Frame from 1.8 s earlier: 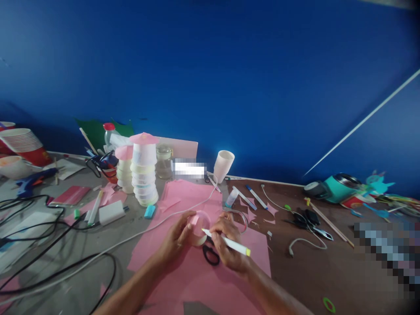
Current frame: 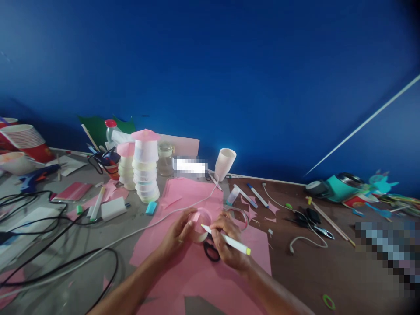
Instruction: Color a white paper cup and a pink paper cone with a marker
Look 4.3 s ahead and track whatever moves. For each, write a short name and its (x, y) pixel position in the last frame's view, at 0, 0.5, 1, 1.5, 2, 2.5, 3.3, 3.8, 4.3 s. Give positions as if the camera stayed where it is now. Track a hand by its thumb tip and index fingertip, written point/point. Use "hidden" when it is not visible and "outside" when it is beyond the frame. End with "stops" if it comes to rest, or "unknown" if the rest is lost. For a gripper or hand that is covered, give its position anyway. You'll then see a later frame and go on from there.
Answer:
white marker with yellow end: (226, 240) (226, 241) (226, 241) (227, 242) (231, 238) (228, 243) (229, 245) (229, 228) (218, 224)
right hand: (215, 229)/(212, 234) (214, 230)/(212, 235) (214, 230)/(210, 236) (215, 230)/(212, 237) (219, 226)/(216, 233) (216, 231)/(213, 238) (217, 233)/(215, 236) (217, 222)/(217, 207) (202, 235)/(208, 207)

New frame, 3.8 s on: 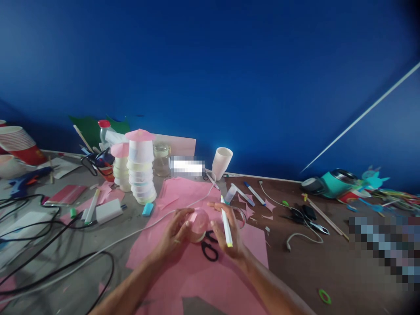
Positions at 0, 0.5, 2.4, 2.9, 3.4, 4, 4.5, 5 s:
white marker with yellow end: (226, 227) (215, 223) (211, 226) (209, 228) (208, 228) (224, 228) stops
left hand: (189, 219)/(194, 213) (189, 219)/(191, 209) (196, 233)/(186, 204) (190, 225)/(183, 202) (194, 225)/(190, 207) stops
right hand: (214, 221)/(213, 206) (199, 235)/(205, 207) (198, 233)/(208, 210) (196, 231)/(201, 212) (195, 233)/(202, 210) (213, 231)/(214, 210) (214, 223)/(213, 214) unknown

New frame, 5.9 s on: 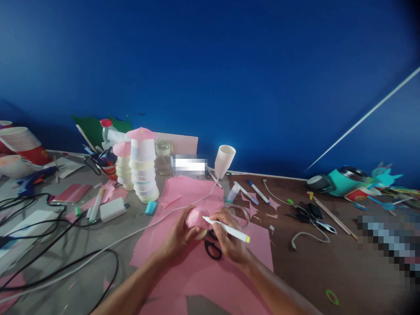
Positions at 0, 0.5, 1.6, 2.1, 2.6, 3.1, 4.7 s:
white marker with yellow end: (227, 229) (230, 228) (227, 230) (228, 225) (228, 224) (230, 225) (236, 227)
right hand: (216, 221)/(211, 224) (219, 220)/(214, 223) (216, 222)/(211, 225) (217, 218)/(212, 220) (217, 217)/(212, 219) (221, 217)/(214, 218) (228, 222)/(218, 212)

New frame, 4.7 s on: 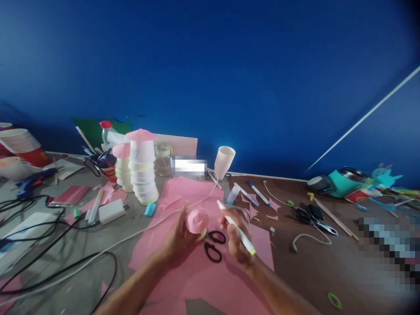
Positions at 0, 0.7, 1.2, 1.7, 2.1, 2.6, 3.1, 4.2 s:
white marker with yellow end: (236, 228) (220, 251) (216, 251) (217, 254) (218, 252) (217, 257) (216, 255) (223, 254)
right hand: (228, 224)/(218, 213) (208, 242)/(201, 240) (206, 243)/(197, 242) (207, 245)/(200, 245) (208, 244)/(202, 243) (206, 247)/(200, 247) (205, 245)/(199, 245) (212, 242)/(207, 244)

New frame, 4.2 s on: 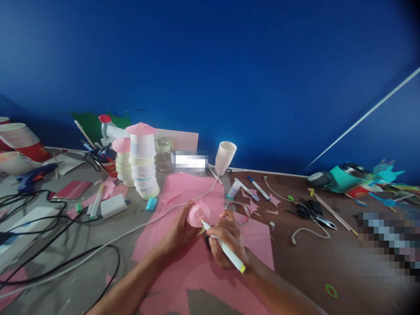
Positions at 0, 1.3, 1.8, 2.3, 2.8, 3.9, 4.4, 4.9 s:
right hand: (213, 236)/(208, 237) (213, 235)/(208, 234) (214, 234)/(209, 227) (212, 238)/(206, 235) (210, 236)/(204, 234) (214, 240)/(207, 232) (214, 239)/(207, 234) (210, 241)/(204, 238)

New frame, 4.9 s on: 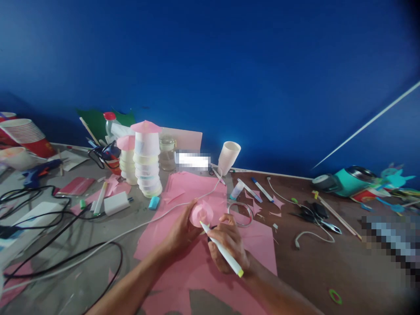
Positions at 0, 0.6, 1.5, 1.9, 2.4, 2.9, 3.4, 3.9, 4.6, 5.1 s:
white marker with yellow end: (222, 249) (221, 248) (221, 248) (224, 249) (226, 248) (224, 251) (225, 249) (227, 241) (231, 223) (226, 226)
right hand: (213, 242)/(208, 239) (213, 240)/(207, 239) (213, 239)/(208, 236) (216, 239)/(211, 237) (217, 238)/(212, 236) (216, 241)/(211, 239) (216, 240)/(211, 238) (218, 232)/(213, 228) (221, 222)/(221, 211) (219, 225)/(215, 215)

